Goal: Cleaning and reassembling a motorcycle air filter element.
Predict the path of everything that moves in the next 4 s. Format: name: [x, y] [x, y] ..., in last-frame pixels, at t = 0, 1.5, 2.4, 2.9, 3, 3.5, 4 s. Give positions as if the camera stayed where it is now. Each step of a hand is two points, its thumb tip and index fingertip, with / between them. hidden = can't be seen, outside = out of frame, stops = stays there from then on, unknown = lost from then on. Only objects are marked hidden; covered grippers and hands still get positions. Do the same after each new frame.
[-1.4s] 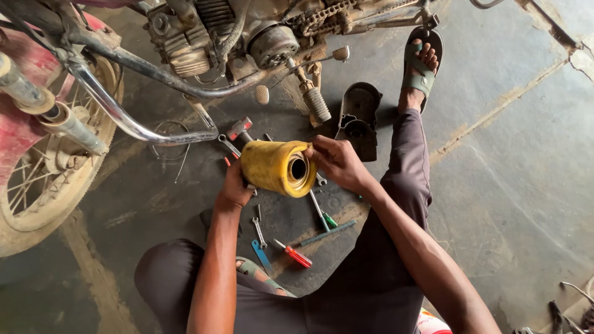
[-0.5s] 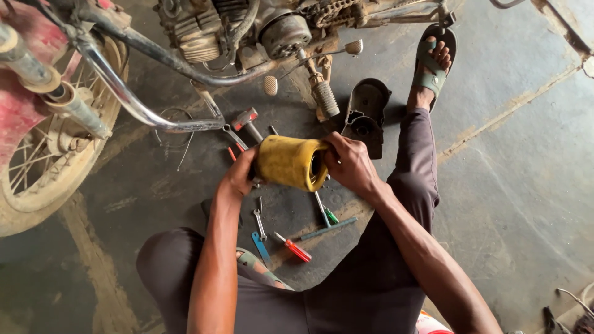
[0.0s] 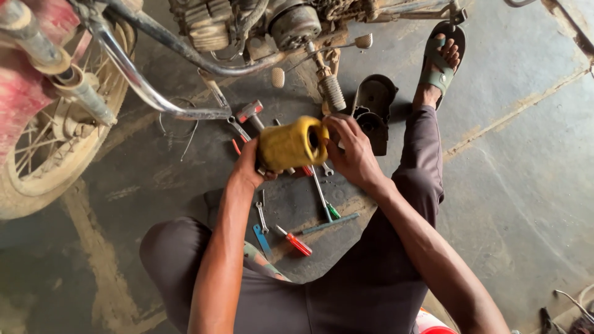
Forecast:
cylindrical metal mesh filter core: [310, 140] [264, 160] [256, 159] [260, 144] [262, 141] [265, 143] [260, 142]
left hand: [263, 131]/[277, 144] [263, 139]/[273, 153] [260, 138]/[271, 152] [261, 138]/[258, 125] [264, 139]/[257, 122] [268, 137]/[261, 123] [260, 135]/[253, 125]
right hand: [327, 142]/[324, 123] [312, 144]/[318, 138] [312, 166]/[313, 158] [310, 146]/[312, 141] [310, 137]/[311, 140] [313, 132]/[319, 141] [315, 134]/[319, 140]

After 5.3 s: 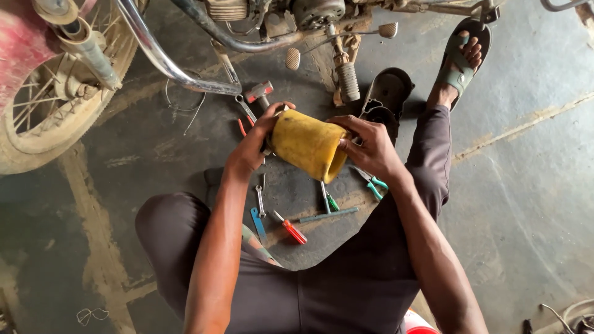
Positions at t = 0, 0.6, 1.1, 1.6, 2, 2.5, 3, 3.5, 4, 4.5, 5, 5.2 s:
yellow foam filter sleeve: [309, 145] [305, 145] [304, 134] [307, 118] [323, 124] [318, 131] [310, 132] [307, 137] [313, 135] [314, 145] [333, 123] [326, 115]
cylindrical metal mesh filter core: [273, 128] [272, 133] [268, 132] [273, 133] [294, 127] [291, 137] [279, 129] [276, 137] [283, 130] [286, 139] [290, 113] [286, 103]
left hand: [280, 115]/[292, 108] [281, 116]/[293, 110] [271, 111]/[281, 119] [275, 106]/[289, 125] [292, 113]/[293, 115] [286, 114]/[296, 128] [278, 110]/[282, 115] [271, 113]/[277, 120] [285, 115]/[286, 127] [287, 120]/[288, 139] [291, 117]/[288, 101] [291, 108]/[281, 92]
right hand: [335, 140]/[330, 117] [337, 139]/[334, 125] [341, 130]/[344, 117] [317, 140]/[330, 123] [329, 122]/[335, 118] [329, 123]/[332, 120] [315, 133]/[319, 128] [320, 135]/[321, 130] [316, 140]/[316, 130] [323, 145]/[320, 140] [353, 118]/[345, 113] [348, 126]/[341, 110]

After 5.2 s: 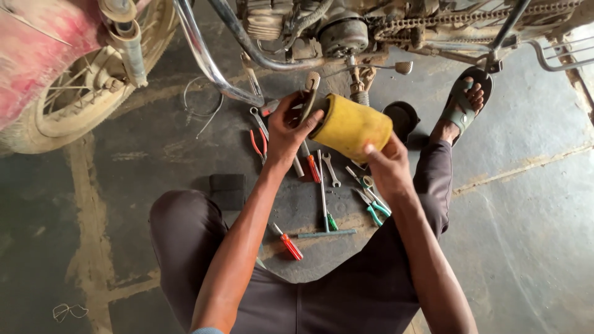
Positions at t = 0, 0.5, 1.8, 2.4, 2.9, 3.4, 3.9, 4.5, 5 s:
yellow foam filter sleeve: [352, 128] [342, 143] [328, 140] [320, 146] [325, 141] [325, 143] [331, 139] [323, 146] [331, 143]
cylindrical metal mesh filter core: [316, 109] [304, 132] [295, 132] [288, 136] [293, 130] [298, 126] [301, 130] [298, 128] [300, 119]
left hand: [321, 115]/[311, 98] [305, 115]/[306, 121] [298, 126]/[303, 127] [290, 124]/[295, 127] [297, 124]/[302, 137] [299, 121]/[301, 130] [300, 123]/[310, 126] [298, 122]/[303, 123] [307, 117]/[302, 115]
right hand: [371, 143]/[367, 126] [362, 141]/[354, 132] [334, 151]/[334, 136] [325, 169]/[325, 159] [328, 164]/[328, 157] [323, 171]/[326, 166] [324, 162]/[327, 152] [323, 175]/[333, 167] [338, 148]/[331, 150]

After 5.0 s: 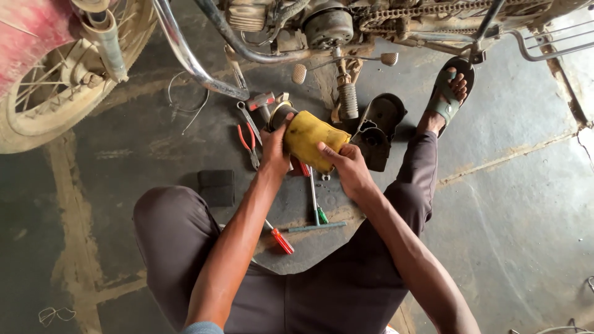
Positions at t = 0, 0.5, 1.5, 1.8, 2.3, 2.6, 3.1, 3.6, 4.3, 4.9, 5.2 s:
yellow foam filter sleeve: [315, 141] [308, 136] [325, 160] [331, 158] [326, 164] [329, 166] [335, 171] [331, 149] [319, 153] stops
cylindrical metal mesh filter core: [283, 119] [277, 107] [300, 126] [308, 124] [307, 132] [307, 134] [312, 138] [297, 122] [298, 120] [295, 120] [292, 122]
left hand: [290, 116]/[285, 114] [280, 104]/[286, 105] [308, 123]/[304, 127] [306, 125]/[321, 126] [310, 130]/[320, 136] [311, 131]/[320, 136] [317, 136]/[325, 142] [310, 115]/[313, 111] [306, 115]/[309, 118] [300, 121]/[293, 108] [298, 119]/[296, 114]
right hand: [322, 145]/[315, 148] [317, 163]/[316, 150] [327, 193]/[323, 182] [318, 191]/[323, 177] [317, 193]/[319, 185] [317, 193]/[325, 180] [326, 184]/[328, 168] [331, 188]/[334, 172] [338, 179]/[336, 180] [335, 154]/[324, 156] [331, 159]/[323, 162]

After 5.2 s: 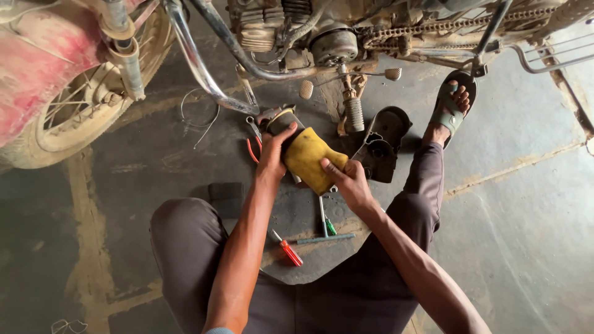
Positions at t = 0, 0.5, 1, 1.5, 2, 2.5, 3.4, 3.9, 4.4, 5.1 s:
yellow foam filter sleeve: [315, 161] [316, 162] [342, 155] [385, 121] [402, 121] [393, 129] [357, 138] [351, 154] [357, 160] [455, 229]
cylindrical metal mesh filter core: [287, 128] [285, 134] [277, 141] [291, 130] [316, 140] [291, 193] [327, 274] [326, 277] [325, 290] [329, 283]
left hand: [293, 125]/[291, 121] [283, 123]/[284, 120] [260, 120]/[268, 116] [276, 110]/[304, 111] [322, 164]/[325, 108] [303, 198]/[291, 173] [342, 268]/[337, 254] [335, 279]/[329, 260] [330, 288]/[327, 258] [326, 264]/[320, 258]
right hand: [324, 162]/[318, 166] [328, 164]/[319, 166] [360, 153]/[349, 157] [414, 125]/[395, 114] [434, 143]/[422, 114] [424, 143]/[407, 125] [382, 150]/[369, 136] [336, 189]/[340, 173] [385, 176]/[367, 153] [460, 229]/[451, 222]

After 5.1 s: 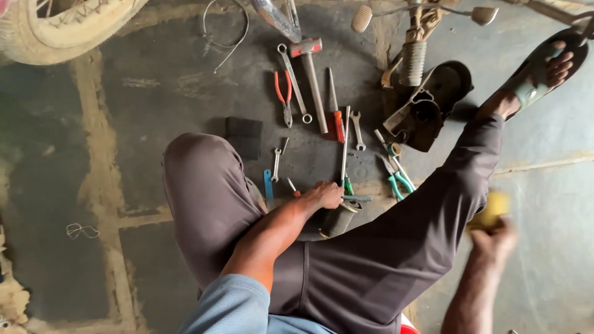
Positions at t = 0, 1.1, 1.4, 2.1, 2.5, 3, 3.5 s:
yellow foam filter sleeve: [491, 210] [423, 238] [420, 245] [436, 249] [441, 266] stops
cylindrical metal mesh filter core: [339, 219] [338, 187] [337, 187] [342, 184] [342, 187] [363, 180] [379, 169]
left hand: [342, 202]/[337, 195] [343, 180]/[339, 175] [342, 181]/[339, 177] [348, 180]/[345, 178] [351, 174]/[350, 173] [369, 167]/[372, 165] [380, 148]/[386, 143]
right hand: [497, 211]/[490, 201] [421, 243]/[430, 269] [417, 245]/[428, 272] [427, 253]/[432, 264] [405, 250]/[412, 253] [362, 246]/[373, 238] [392, 288]/[393, 285]

